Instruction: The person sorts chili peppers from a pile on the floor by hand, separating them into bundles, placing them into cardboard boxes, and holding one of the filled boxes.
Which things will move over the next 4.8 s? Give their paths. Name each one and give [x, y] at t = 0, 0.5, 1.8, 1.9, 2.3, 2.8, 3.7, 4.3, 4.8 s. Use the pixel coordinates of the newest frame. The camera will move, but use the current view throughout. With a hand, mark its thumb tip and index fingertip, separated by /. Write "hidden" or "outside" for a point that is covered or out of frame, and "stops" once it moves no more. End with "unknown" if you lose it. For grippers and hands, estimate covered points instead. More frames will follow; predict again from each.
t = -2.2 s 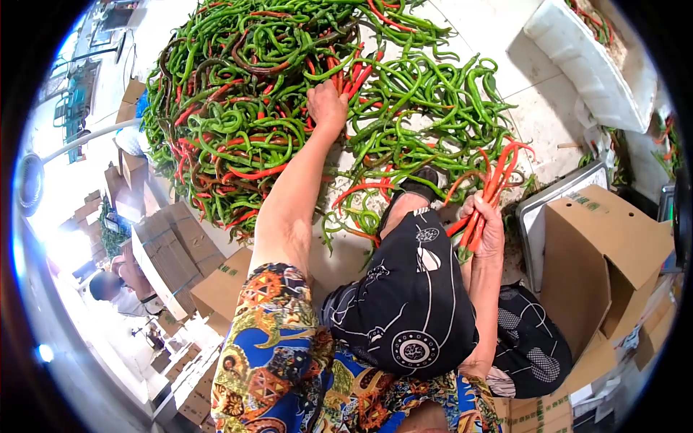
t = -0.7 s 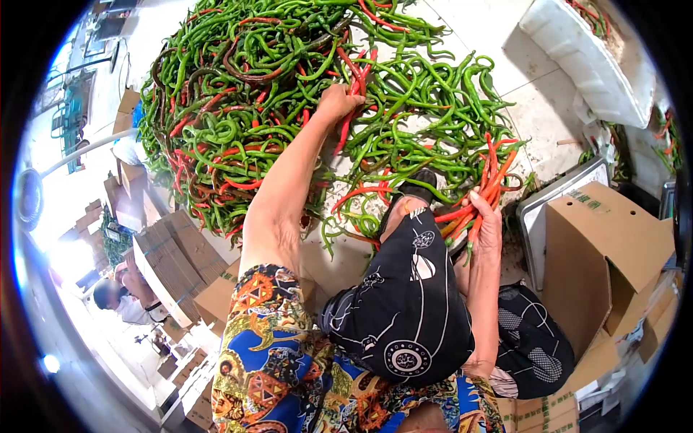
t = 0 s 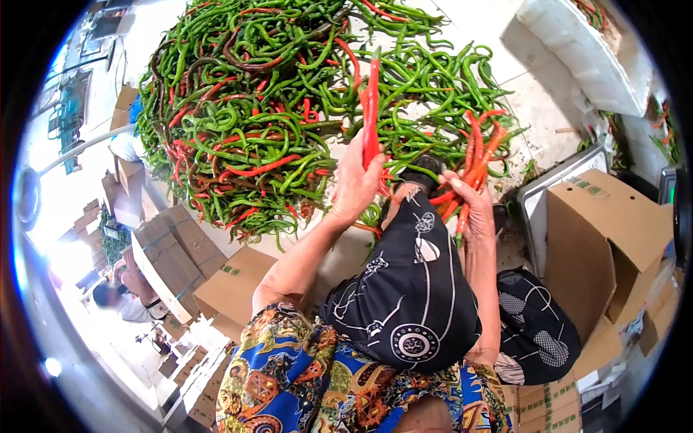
bunch of long red chili peppers: [472, 173] [482, 162] [491, 177] [494, 174] [477, 166] [476, 164] [485, 169] [541, 186] [572, 211]
small handful of red chili peppers: [370, 124] [476, 151] hidden hidden hidden hidden hidden hidden hidden
curved reddish-brown chili pepper: hidden hidden hidden hidden [343, 52] [427, 134] [477, 153] [534, 139] [571, 158]
left hand: [379, 154]/[370, 131] [456, 192]/[470, 162] unknown
right hand: [456, 182]/[460, 172] [471, 167]/[474, 155] [478, 179]/[481, 170] [484, 175]/[487, 166] [468, 174]/[471, 164] [465, 172]/[466, 161] [478, 178]/[483, 161] [551, 188]/[550, 166] [584, 211]/[585, 182]

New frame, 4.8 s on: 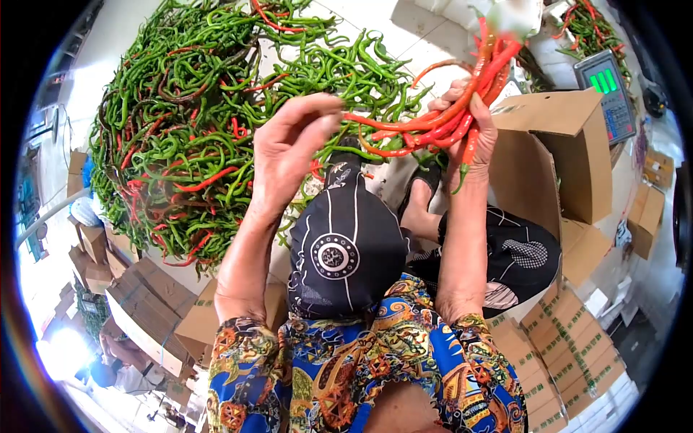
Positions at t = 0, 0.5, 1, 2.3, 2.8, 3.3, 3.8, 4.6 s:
bunch of long red chili peppers: [466, 106] [506, 132] [512, 168] [479, 159] [431, 126] [418, 129] [408, 133] [404, 134]
curved reddish-brown chili pepper: [442, 65] hidden hidden [459, 112] [463, 116] [458, 78] [448, 92] [439, 86]
left hand: [334, 122]/[338, 105] [472, 165]/[492, 144] [469, 187]/[456, 175] [490, 68]/[476, 63] [453, 139]/[445, 117] [423, 125]/[434, 89] [418, 136]/[438, 96] [413, 118]/[419, 96]
right hand: [475, 100]/[467, 79] [488, 132]/[481, 107] [498, 184]/[496, 135] [479, 158]/[471, 132] [403, 188]/[423, 144] [379, 272]/[372, 258] [406, 243]/[395, 236] [439, 264]/[439, 249]

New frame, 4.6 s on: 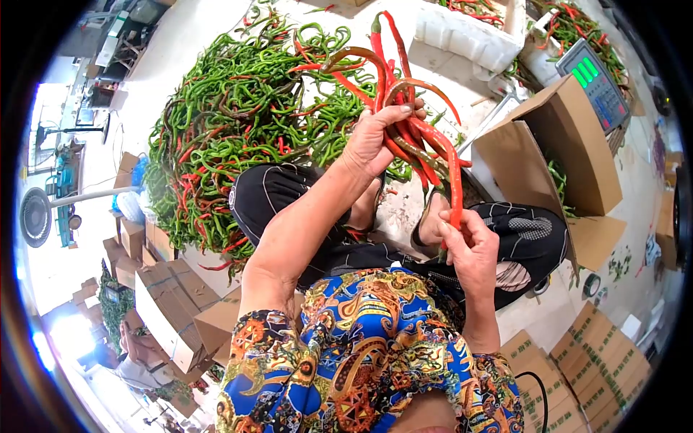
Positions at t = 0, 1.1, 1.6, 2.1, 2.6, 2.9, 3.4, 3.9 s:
bunch of long red chili peppers: [396, 114] [429, 142] [450, 168] [273, 136] [194, 343] [256, 348] [237, 336] hidden
curved reddish-brown chili pepper: [422, 86] [457, 142] hidden hidden hidden hidden hidden hidden
left hand: [406, 108]/[412, 96] [439, 161]/[452, 140] [442, 198]/[469, 186] [233, 105]/[272, 73] [173, 330]/[173, 324] [236, 348]/[234, 349] [326, 197]/[322, 186] [320, 145]/[319, 145]
right hand: [439, 226]/[439, 215] [446, 222]/[450, 193] [494, 195]/[508, 157] [475, 165]/[472, 152] [392, 199]/[388, 192] [406, 202]/[402, 194] [416, 196]/[412, 194] [405, 180]/[404, 180]

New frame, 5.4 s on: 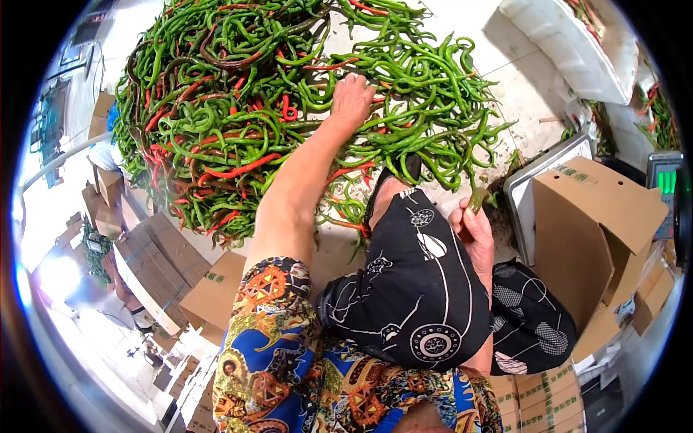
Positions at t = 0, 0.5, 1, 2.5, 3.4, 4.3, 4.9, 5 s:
small bunch of red, orange and olive chili peppers: [475, 201] [466, 186] [498, 194] [489, 186] [491, 195] [512, 191] [503, 196] [498, 190]
curved green chili pepper: hidden hidden hidden [468, 169] [461, 130] [489, 162] [489, 149] [491, 129]
left hand: [364, 98]/[369, 94] [448, 153]/[447, 146] [349, 115]/[348, 110] [445, 166]/[451, 183] [433, 153]/[427, 145] [451, 188]/[445, 171] [446, 174]/[447, 165] [455, 155]/[457, 151]
right hand: [470, 210]/[462, 201] [444, 198]/[449, 177] [492, 185]/[484, 184] [474, 182]/[473, 174] [482, 184]/[482, 180] [490, 191]/[495, 179] [493, 183]/[488, 176] [490, 184]/[483, 176]

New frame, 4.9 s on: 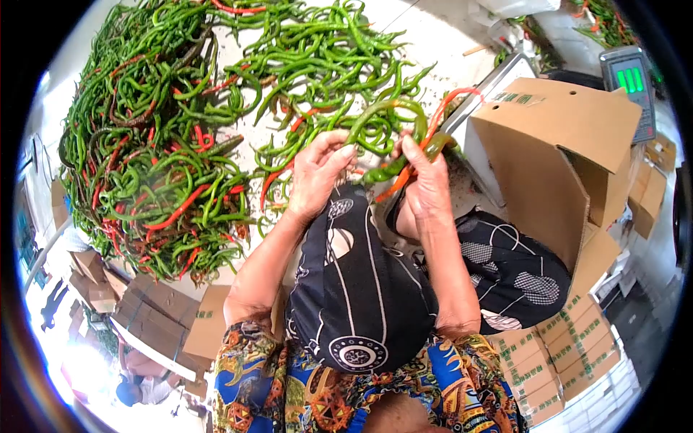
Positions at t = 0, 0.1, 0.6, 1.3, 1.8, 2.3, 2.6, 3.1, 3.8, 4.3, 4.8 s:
small bunch of red, orange and olive chili peppers: [426, 149] [422, 144] [458, 136] [452, 151] [423, 161] [408, 155] [394, 156] [380, 153] [390, 146] [371, 150] [387, 152]
curved green chili pepper: [392, 105] [388, 82] [433, 128] [374, 119] [654, 190] hidden hidden hidden hidden hidden hidden
left hand: [350, 149]/[350, 139] [352, 126]/[356, 120] [428, 157]/[422, 123] [372, 123]/[381, 111] unknown
right hand: [407, 140]/[403, 134] [408, 141]/[402, 135] [435, 139]/[428, 123] [448, 140]/[432, 134] [421, 150]/[410, 155] [398, 151]/[392, 151] [387, 150]/[386, 152] [359, 158]/[360, 151] [380, 149]/[379, 145] [356, 155]/[359, 148] [377, 148]/[377, 142]

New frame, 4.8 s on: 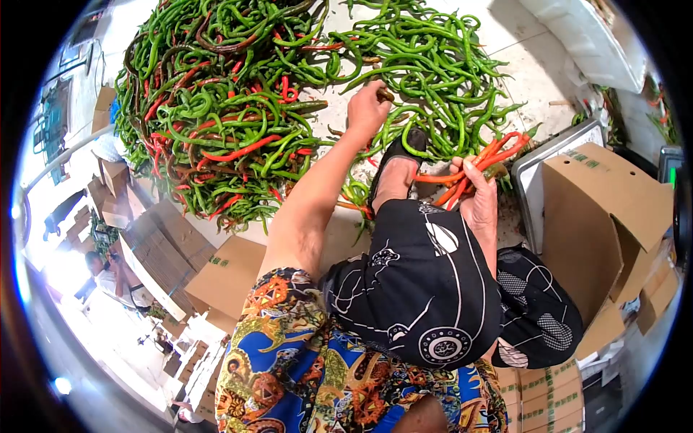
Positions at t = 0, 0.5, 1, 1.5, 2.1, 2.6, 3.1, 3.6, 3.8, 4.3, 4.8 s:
small bunch of red, orange and olive chili peppers: [476, 169] [483, 161] [471, 130] [421, 105] [422, 119] [397, 105] [410, 120] [159, 194] [143, 312] [237, 314] hidden
curved red chili pepper: hidden hidden hidden hidden [473, 130] [462, 122] [462, 94] hidden hidden hidden hidden
left hand: [388, 104]/[383, 87] [423, 137]/[428, 103] [476, 122]/[476, 104] [424, 106]/[428, 42] [415, 112]/[441, 62] [400, 95]/[409, 69] [421, 112]/[419, 95] [147, 190]/[147, 169] [129, 308]/[124, 299] [223, 311]/[217, 309] [311, 219]/[309, 204]
right hand: [469, 163]/[469, 157] [474, 164]/[474, 145] [484, 178]/[506, 150] [506, 171]/[476, 158] [485, 180]/[489, 161] [496, 153]/[496, 146] [467, 131]/[467, 122] [404, 134]/[402, 119] [419, 172]/[419, 158] [433, 212]/[435, 193] [414, 196]/[419, 177]

